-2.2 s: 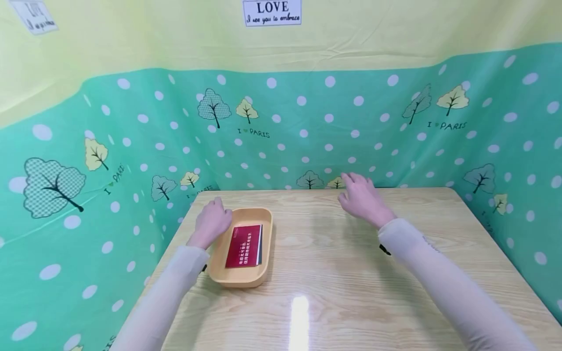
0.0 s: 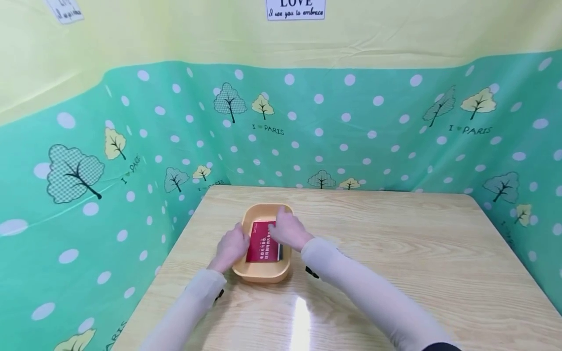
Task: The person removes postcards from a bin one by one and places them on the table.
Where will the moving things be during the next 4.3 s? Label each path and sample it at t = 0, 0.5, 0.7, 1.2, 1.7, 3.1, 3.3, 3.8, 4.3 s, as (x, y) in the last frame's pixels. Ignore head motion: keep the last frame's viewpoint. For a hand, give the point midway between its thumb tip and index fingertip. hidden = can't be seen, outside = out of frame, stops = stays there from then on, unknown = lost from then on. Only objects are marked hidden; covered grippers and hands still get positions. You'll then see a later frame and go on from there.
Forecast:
red postcard: (263, 242) (263, 242) (262, 242) (263, 242) (264, 242) (262, 243) (264, 242) (267, 240) (274, 235)
right hand: (272, 219) (266, 226) (264, 230) (263, 235) (264, 235) (270, 232) (271, 230) (274, 229) (283, 225)

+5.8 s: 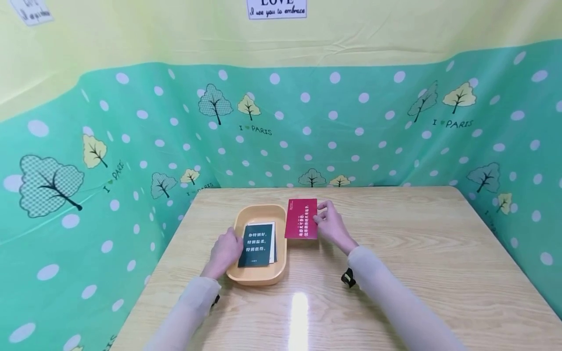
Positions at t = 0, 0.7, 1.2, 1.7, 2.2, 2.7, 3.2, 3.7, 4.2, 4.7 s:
red postcard: (301, 218) (310, 226) stops
right hand: (313, 213) (320, 220) (319, 224) stops

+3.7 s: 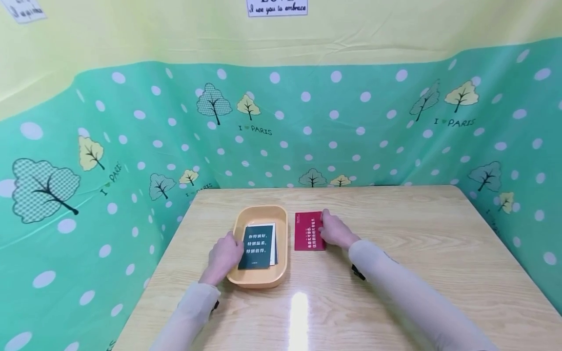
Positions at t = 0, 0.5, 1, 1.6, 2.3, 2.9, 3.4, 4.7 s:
right hand: (317, 225) (316, 225) (316, 226) (316, 226) (319, 221) (298, 211) (271, 204) (255, 236)

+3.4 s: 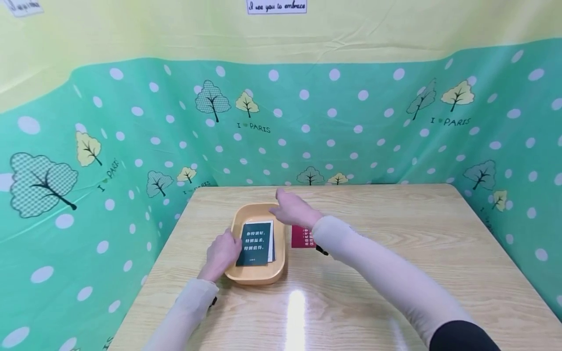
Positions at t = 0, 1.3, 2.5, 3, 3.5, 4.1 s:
right hand: (270, 202) (253, 234) (253, 235) (256, 237) (257, 232) (259, 231)

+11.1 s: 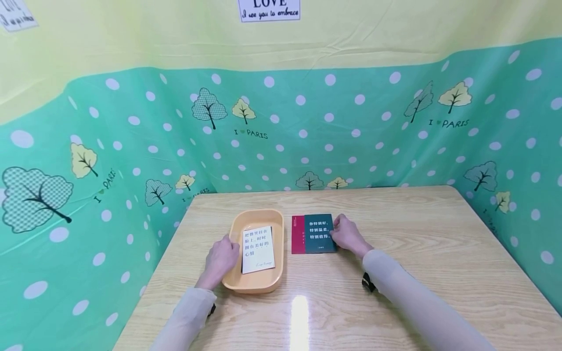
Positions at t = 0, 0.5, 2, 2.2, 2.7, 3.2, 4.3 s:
right hand: (331, 230) (330, 230) (284, 216) (276, 218) (268, 218) (258, 229) (255, 245)

